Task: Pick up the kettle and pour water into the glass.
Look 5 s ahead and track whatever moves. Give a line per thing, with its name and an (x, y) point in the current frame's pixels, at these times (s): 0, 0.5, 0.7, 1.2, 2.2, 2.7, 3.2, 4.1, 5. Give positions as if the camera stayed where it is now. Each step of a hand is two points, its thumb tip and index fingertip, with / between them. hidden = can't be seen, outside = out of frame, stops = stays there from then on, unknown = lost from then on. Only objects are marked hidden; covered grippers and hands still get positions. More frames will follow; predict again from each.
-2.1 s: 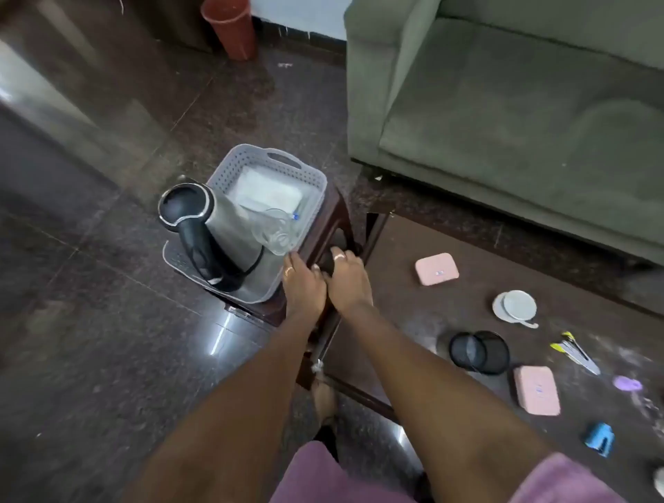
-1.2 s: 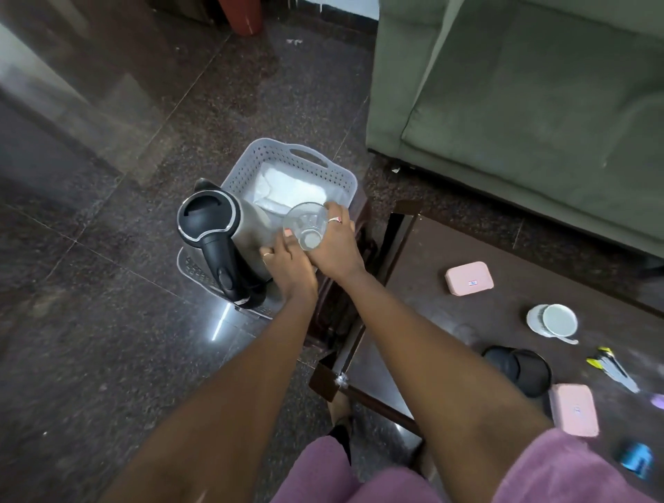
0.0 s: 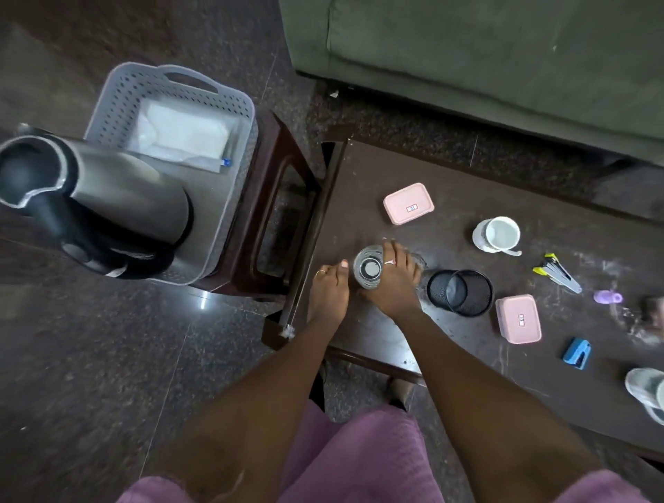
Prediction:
steel kettle with black handle: (95, 205) (95, 205) (96, 197) (104, 175) (446, 296) (429, 332) (438, 350) (428, 342) (433, 343)
left hand: (340, 263)/(344, 267) (186, 282)/(203, 291) (129, 286)/(138, 287) (113, 223)/(50, 201) (380, 320)/(360, 253) (362, 307)/(336, 261) (369, 314)/(346, 270) (362, 316)/(343, 271) (363, 316)/(345, 269)
right hand: (357, 290)/(384, 240) (113, 276)/(139, 226) (34, 290)/(81, 249) (81, 230)/(74, 209) (495, 345)/(512, 346) (453, 351)/(472, 369) (441, 341)/(462, 363) (421, 324)/(443, 340) (420, 324)/(440, 339)

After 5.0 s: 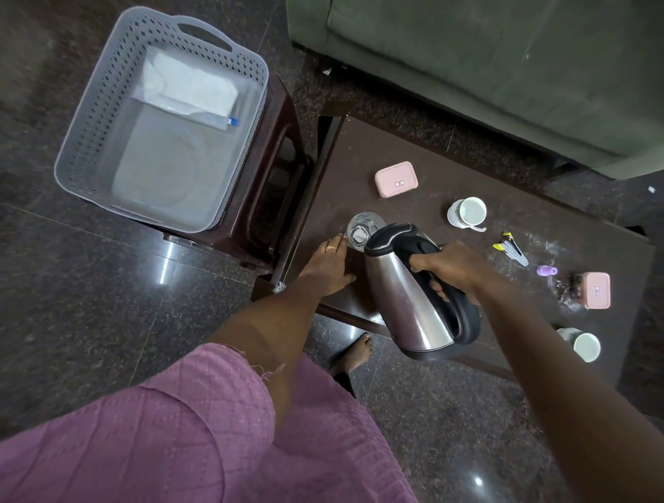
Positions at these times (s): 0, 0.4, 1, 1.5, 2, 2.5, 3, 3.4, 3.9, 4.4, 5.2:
left hand: (355, 274)/(342, 232) (354, 275)/(342, 234) (354, 279)/(343, 237) (353, 279)/(342, 238) (352, 281)/(342, 239) (353, 282)/(343, 241) (353, 281)/(343, 240) (354, 279)/(344, 238) (355, 282)/(343, 241) (356, 285)/(344, 244) (354, 288)/(343, 247)

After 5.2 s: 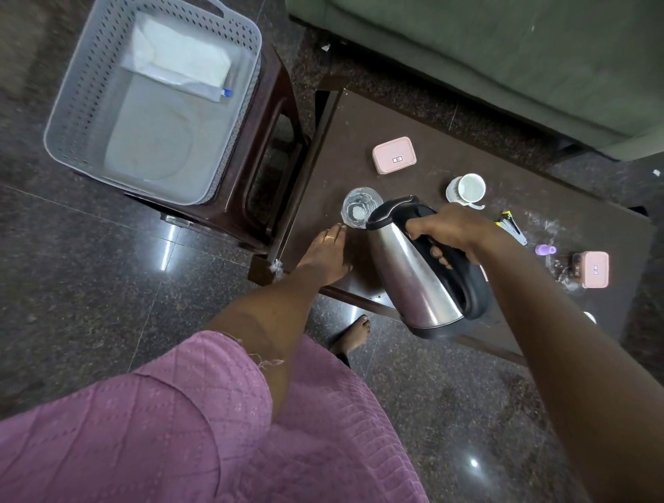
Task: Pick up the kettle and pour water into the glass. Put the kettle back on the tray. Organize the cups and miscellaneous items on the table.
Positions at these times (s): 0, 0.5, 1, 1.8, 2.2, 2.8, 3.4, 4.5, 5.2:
clear drinking glass: (361, 207) (361, 207) (361, 207) (361, 207) (361, 207) (356, 206) (412, 197) (505, 179) (506, 186)
steel kettle with black handle: (424, 269) (412, 264) (290, 154) (122, 115) (118, 116) (92, 117) stops
left hand: (350, 263)/(339, 223) (348, 248)/(340, 217) (185, 198)/(172, 168) (108, 176)/(70, 155) (120, 177)/(76, 160) (318, 208)/(299, 181) (404, 195)/(390, 169) (464, 203)/(464, 178) (459, 206)/(460, 182)
right hand: (412, 237)/(425, 243) (429, 260)/(442, 268) (320, 170)/(334, 175) (123, 134)/(140, 123) (129, 136)/(142, 126) (348, 225)/(355, 184) (407, 201)/(417, 169) (497, 193)/(523, 157) (508, 230)/(511, 215)

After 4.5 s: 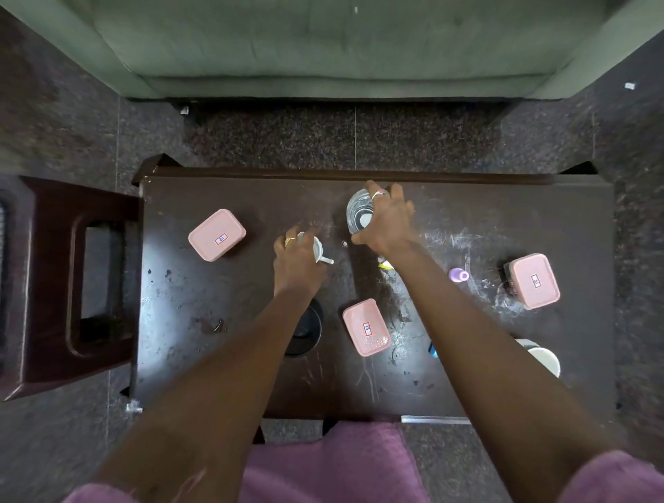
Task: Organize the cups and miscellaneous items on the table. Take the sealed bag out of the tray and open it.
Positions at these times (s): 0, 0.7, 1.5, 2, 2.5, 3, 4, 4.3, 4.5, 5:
translucent bag with blue zipper: outside outside outside outside outside outside (151, 259) (207, 295) (213, 313) (220, 322)
bunch of yellow-tipped grey cutters: (385, 264) (391, 259) (383, 300) (375, 337) stops
left hand: (320, 262)/(312, 230) (318, 265)/(310, 236) (305, 272)/(287, 236) (70, 272)/(42, 242) outside outside (136, 312)/(129, 300) (131, 304)/(125, 279) (140, 304)/(123, 276) (107, 303)/(117, 286)
right hand: (350, 240)/(369, 181) (397, 270)/(398, 248) (395, 275)/(409, 257) (114, 257)/(125, 236) outside outside (162, 249)/(157, 227) (221, 276)/(221, 270) (245, 285)/(237, 282) (267, 274)/(255, 277)

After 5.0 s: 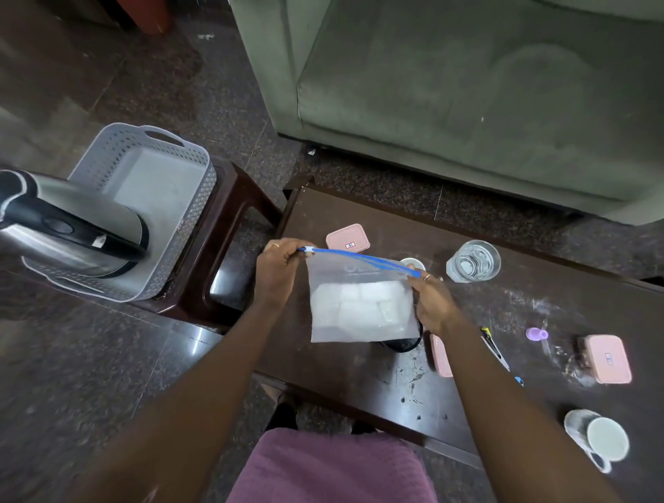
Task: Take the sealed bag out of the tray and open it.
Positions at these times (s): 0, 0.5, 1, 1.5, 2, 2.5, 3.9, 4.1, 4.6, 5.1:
translucent bag with blue zipper: (362, 297) (351, 229) (330, 246) (331, 234) (322, 242) (322, 256) (351, 231) (360, 239) stops
left hand: (301, 254)/(311, 245) (290, 206)/(288, 201) (308, 229)/(314, 222) (284, 223)/(286, 218) (287, 228)/(291, 222) (296, 236)/(297, 233) (345, 244)/(340, 238) (347, 251)/(344, 249) (339, 273)/(341, 276) (344, 260)/(345, 267)
right hand: (403, 273)/(396, 272) (467, 198)/(458, 185) (325, 233)/(327, 222) (393, 231)/(388, 223) (341, 240)/(344, 219) (332, 241)/(330, 229) (358, 256)/(360, 259) (353, 275)/(357, 278) (373, 260)/(380, 253) (368, 249)/(365, 255)

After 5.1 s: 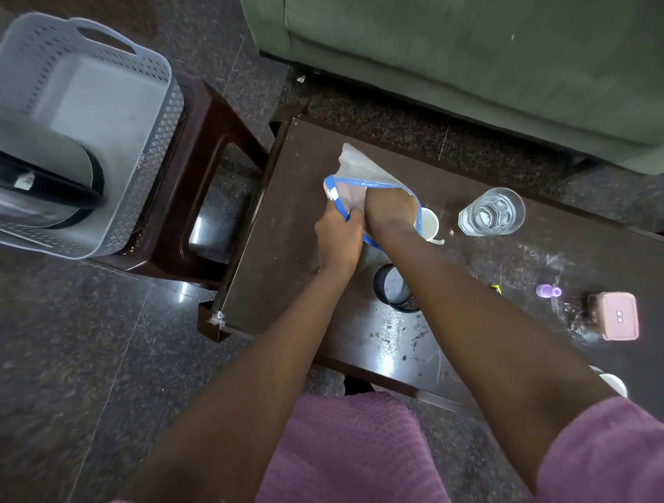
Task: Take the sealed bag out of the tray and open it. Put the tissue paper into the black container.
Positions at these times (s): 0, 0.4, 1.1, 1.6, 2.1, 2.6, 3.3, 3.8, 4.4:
translucent bag with blue zipper: (369, 187) (358, 175) (350, 202) (348, 203) (348, 204) (352, 195) (367, 192) (378, 191) (376, 192)
folded white tissue paper: hidden (387, 174) (431, 254) (413, 277) (396, 276) (406, 291) stops
left hand: (350, 210)/(351, 219) (351, 204)/(353, 206) (321, 218)/(321, 210) (314, 223)/(316, 221) (318, 223)/(313, 208) (326, 207)/(337, 202) (321, 207)/(323, 205) (346, 198)/(351, 208) (338, 209)/(336, 214)
right hand: (378, 197)/(373, 204) (378, 192)/(378, 188) (440, 258)/(447, 239) (432, 283)/(420, 270) (418, 291)/(409, 284) (362, 263)/(360, 212) (368, 234)/(363, 206) (351, 224)/(349, 218) (382, 228)/(379, 234)

